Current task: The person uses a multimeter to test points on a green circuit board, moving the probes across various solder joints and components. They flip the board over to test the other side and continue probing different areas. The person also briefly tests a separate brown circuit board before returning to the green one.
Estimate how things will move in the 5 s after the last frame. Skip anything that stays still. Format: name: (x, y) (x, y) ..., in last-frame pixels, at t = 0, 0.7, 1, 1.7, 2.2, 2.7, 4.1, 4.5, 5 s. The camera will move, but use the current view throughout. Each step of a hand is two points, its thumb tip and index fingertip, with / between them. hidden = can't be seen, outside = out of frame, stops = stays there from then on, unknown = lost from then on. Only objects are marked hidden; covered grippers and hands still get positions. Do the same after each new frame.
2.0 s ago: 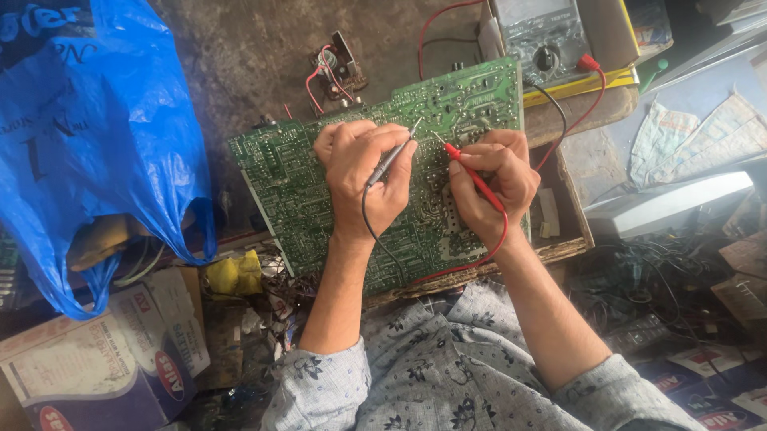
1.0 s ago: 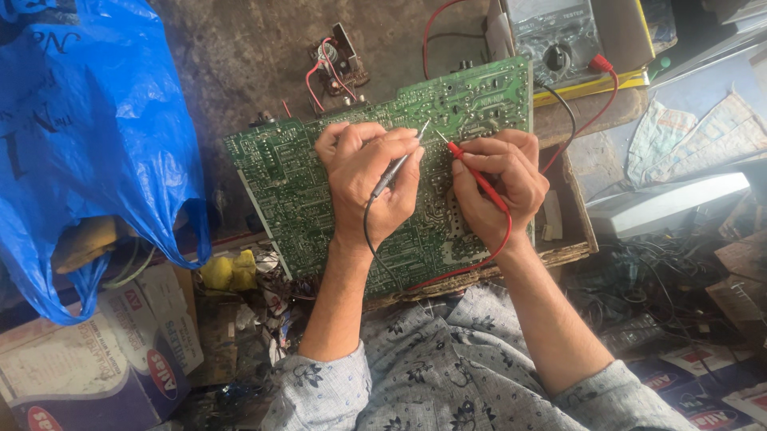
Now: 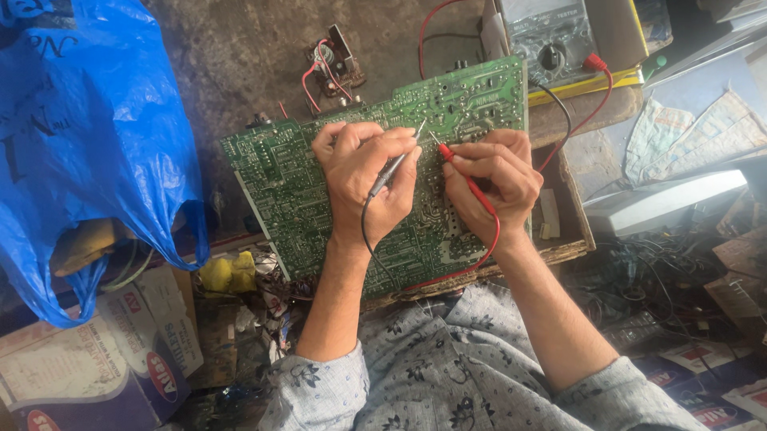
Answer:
red multimeter probe: (466, 177) (457, 191) (459, 187) (410, 177) (401, 146) (509, 166) (571, 226) (568, 216) (568, 223)
gray-black multimeter probe: (392, 166) (374, 194) (384, 195) (336, 185) (318, 146) (406, 143) (470, 206) (463, 194) (475, 174)
left hand: (416, 148)/(410, 142) (399, 182)/(393, 175) (404, 181)/(400, 179) (358, 172)/(352, 169) (338, 134)/(328, 122) (450, 133)/(428, 119) (509, 199)/(497, 199) (501, 189)/(488, 188) (518, 172)/(500, 173)
right hand: (449, 163)/(456, 161) (446, 176)/(451, 178) (442, 173)/(448, 172) (394, 166)/(397, 160) (382, 134)/(387, 127) (491, 153)/(502, 146) (549, 213)/(561, 206) (543, 206)/(554, 201) (541, 212)/(556, 207)

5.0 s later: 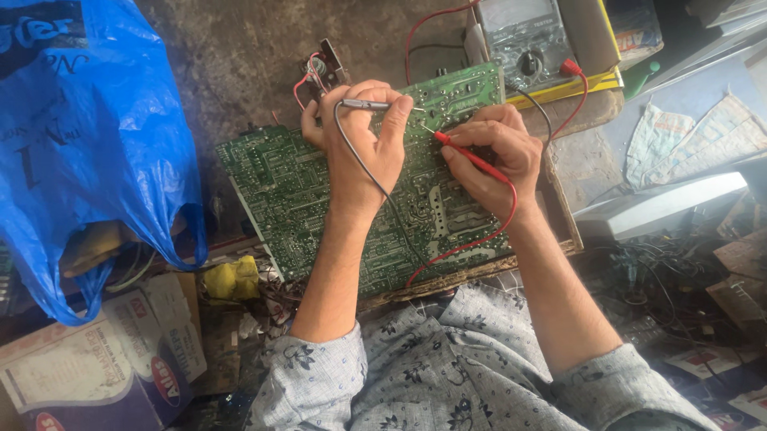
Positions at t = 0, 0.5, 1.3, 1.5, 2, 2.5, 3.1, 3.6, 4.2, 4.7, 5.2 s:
red multimeter probe: (471, 157) (453, 146) (443, 148) (448, 141) (450, 124) (454, 131) (454, 137) (451, 125) (449, 128) (462, 131) (469, 136)
gray-black multimeter probe: (370, 105) (364, 98) (351, 108) (355, 101) (327, 96) (337, 111) (343, 119) (331, 103) (336, 108) (348, 112) (355, 118)
left hand: (411, 100)/(399, 106) (402, 95)/(390, 99) (389, 104)/(380, 110) (394, 98)/(386, 105) (367, 79)/(356, 79) (373, 95)/(364, 100) (379, 104)/(370, 106) (368, 88)/(361, 92) (376, 95)/(365, 98) (388, 97)/(374, 98) (397, 104)/(383, 107)
right hand: (447, 149)/(455, 138) (429, 141)/(432, 128) (420, 140)/(422, 129) (424, 136)/(427, 122) (427, 114)/(435, 103) (433, 120)/(440, 113) (433, 127)/(439, 118) (428, 114)/(435, 105) (431, 122)/(437, 108) (444, 123)/(448, 110) (451, 130)/(453, 117)

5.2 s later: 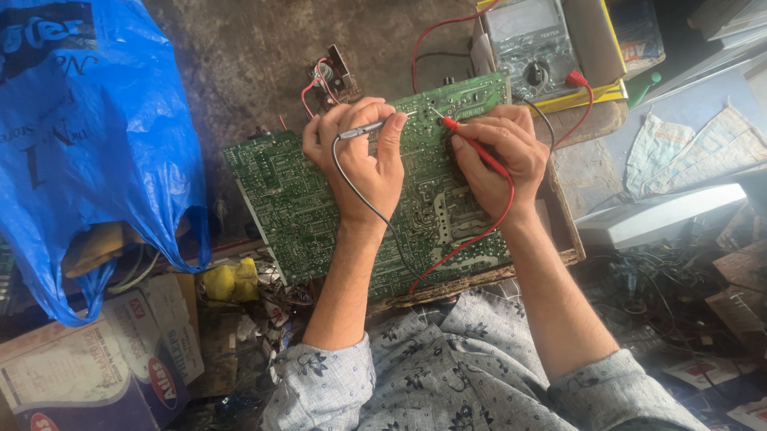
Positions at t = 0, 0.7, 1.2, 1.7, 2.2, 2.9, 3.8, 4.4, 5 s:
red multimeter probe: (476, 146) (479, 139) (462, 136) (464, 129) (455, 122) (434, 135) (426, 128) (434, 133) (415, 134)
gray-black multimeter probe: (366, 128) (362, 120) (351, 118) (358, 110) (347, 99) (336, 81) (333, 78) (346, 82) (324, 85)
left hand: (406, 115)/(392, 117) (402, 106)/(390, 109) (388, 101)/(381, 107) (395, 91)/(388, 99) (384, 81)/(375, 89) (373, 70)/(368, 76) (371, 71)/(363, 75) (383, 75)/(375, 83) (363, 77)/(356, 81)
right hand: (458, 140)/(461, 128) (461, 131)/(470, 124) (447, 134)/(452, 118) (452, 126)/(453, 113) (441, 118)/(445, 104) (419, 131)/(420, 119) (412, 126)/(413, 108) (415, 130)/(418, 115) (401, 138)/(400, 122)

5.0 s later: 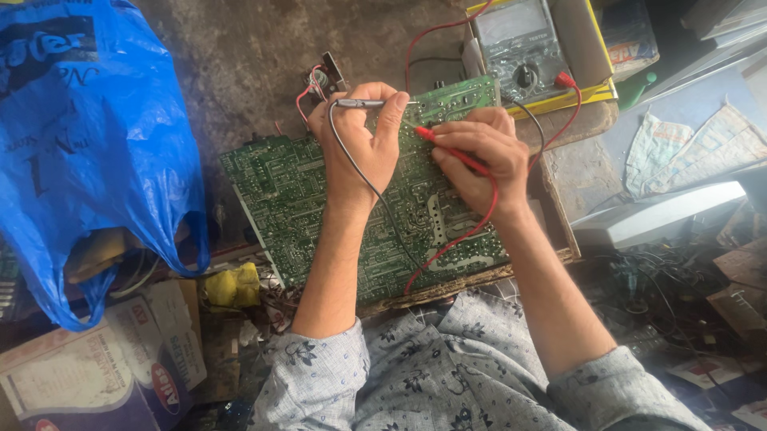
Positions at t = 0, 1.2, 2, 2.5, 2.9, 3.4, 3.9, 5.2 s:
red multimeter probe: (454, 151) (466, 130) (530, 128) (515, 148) (506, 179) (467, 182) (402, 154) (404, 148)
gray-black multimeter probe: (366, 103) (344, 76) (410, 114) (439, 152) (432, 183) (381, 137) (315, 76) (329, 79)
left hand: (406, 95)/(396, 99) (378, 69)/(369, 69) (437, 103)/(428, 89) (458, 135)/(449, 122) (453, 169)/(444, 155) (419, 122)/(407, 113) (358, 80)/(351, 81) (369, 80)/(352, 89)
right hand: (439, 155)/(440, 139) (444, 119)/(452, 115) (509, 112)/(518, 106) (498, 131)/(505, 126) (488, 165)/(495, 159) (448, 163)/(456, 159) (385, 138)/(388, 132) (388, 133)/(391, 131)

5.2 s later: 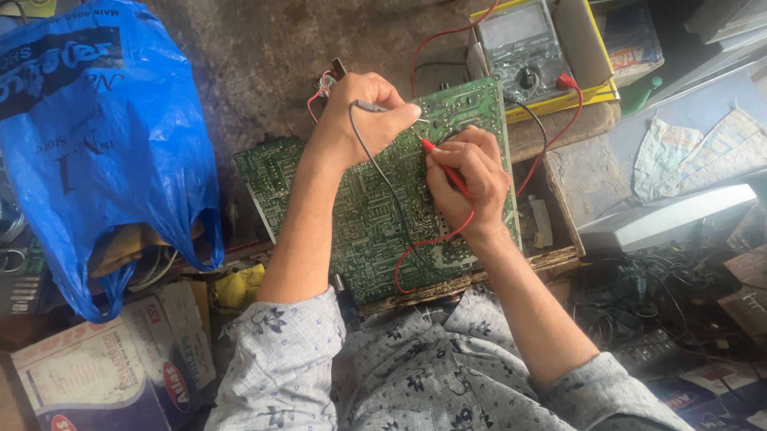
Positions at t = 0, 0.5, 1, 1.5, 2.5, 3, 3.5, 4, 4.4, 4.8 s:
red multimeter probe: (448, 170) (467, 184) (477, 206) (486, 260) (536, 253) (532, 266) (517, 262) stops
gray-black multimeter probe: (379, 109) (376, 190) (404, 213) (429, 270) (461, 284) (450, 294) (443, 289) (442, 280) stops
left hand: (415, 110)/(398, 117) (408, 160)/(394, 155) (424, 193)/(408, 182) (445, 246)/(430, 237) (476, 259)/(458, 251) (466, 268)/(450, 261) (457, 261)/(442, 253) (452, 254)/(439, 247) stops
right hand: (433, 157)/(438, 156) (450, 165)/(458, 166) (461, 186)/(468, 188) (468, 240)/(473, 242) (511, 238)/(525, 236) (506, 248)/(514, 245) (492, 252)/(494, 247) (487, 243)/(490, 240) (489, 241)/(489, 237) (493, 247)/(492, 244)

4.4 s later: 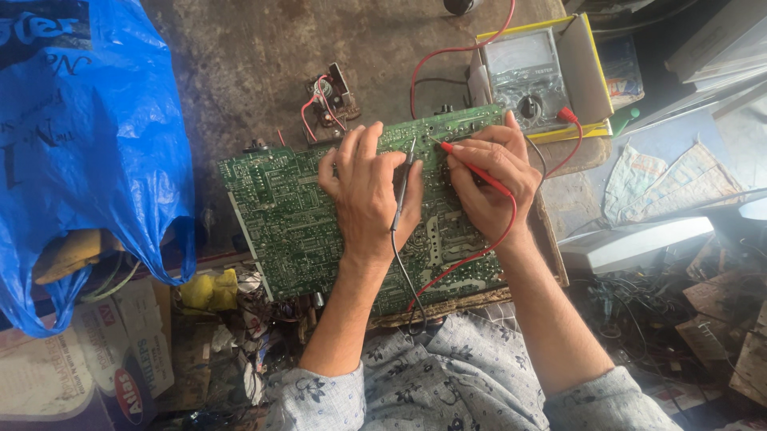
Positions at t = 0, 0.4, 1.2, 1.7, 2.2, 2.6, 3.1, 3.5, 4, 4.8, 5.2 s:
green circuit board: (374, 213) (374, 213) (374, 213) (374, 213) (374, 213) (374, 213) (374, 213) (374, 213) (374, 213) (425, 139) (418, 135)
red multimeter probe: (476, 170) (478, 174) (479, 169) (478, 171) (474, 172) (489, 140) (475, 285) (482, 262) (756, 208) (572, 224) (566, 222)
gray-black multimeter probe: (403, 192) (401, 196) (405, 188) (405, 190) (400, 190) (395, 162) (431, 314) (428, 278) (345, 255) (342, 261) (325, 264)
left hand: (417, 166)/(401, 154) (419, 166)/(398, 153) (423, 164)/(407, 150) (423, 165)/(407, 150) (418, 163)/(402, 150) (412, 139)/(397, 123) (453, 296)/(454, 274) (453, 276)/(453, 254) (378, 234)/(364, 224) (367, 245)/(356, 240) (349, 242)/(338, 236)
right hand: (452, 159)/(453, 150) (456, 165)/(456, 157) (458, 160)/(459, 145) (458, 161)/(459, 146) (452, 161)/(451, 148) (469, 132)/(474, 118) (459, 281)/(454, 266) (463, 265)/(462, 243) (712, 212)/(691, 209) (554, 213)/(556, 201) (548, 212)/(550, 201)

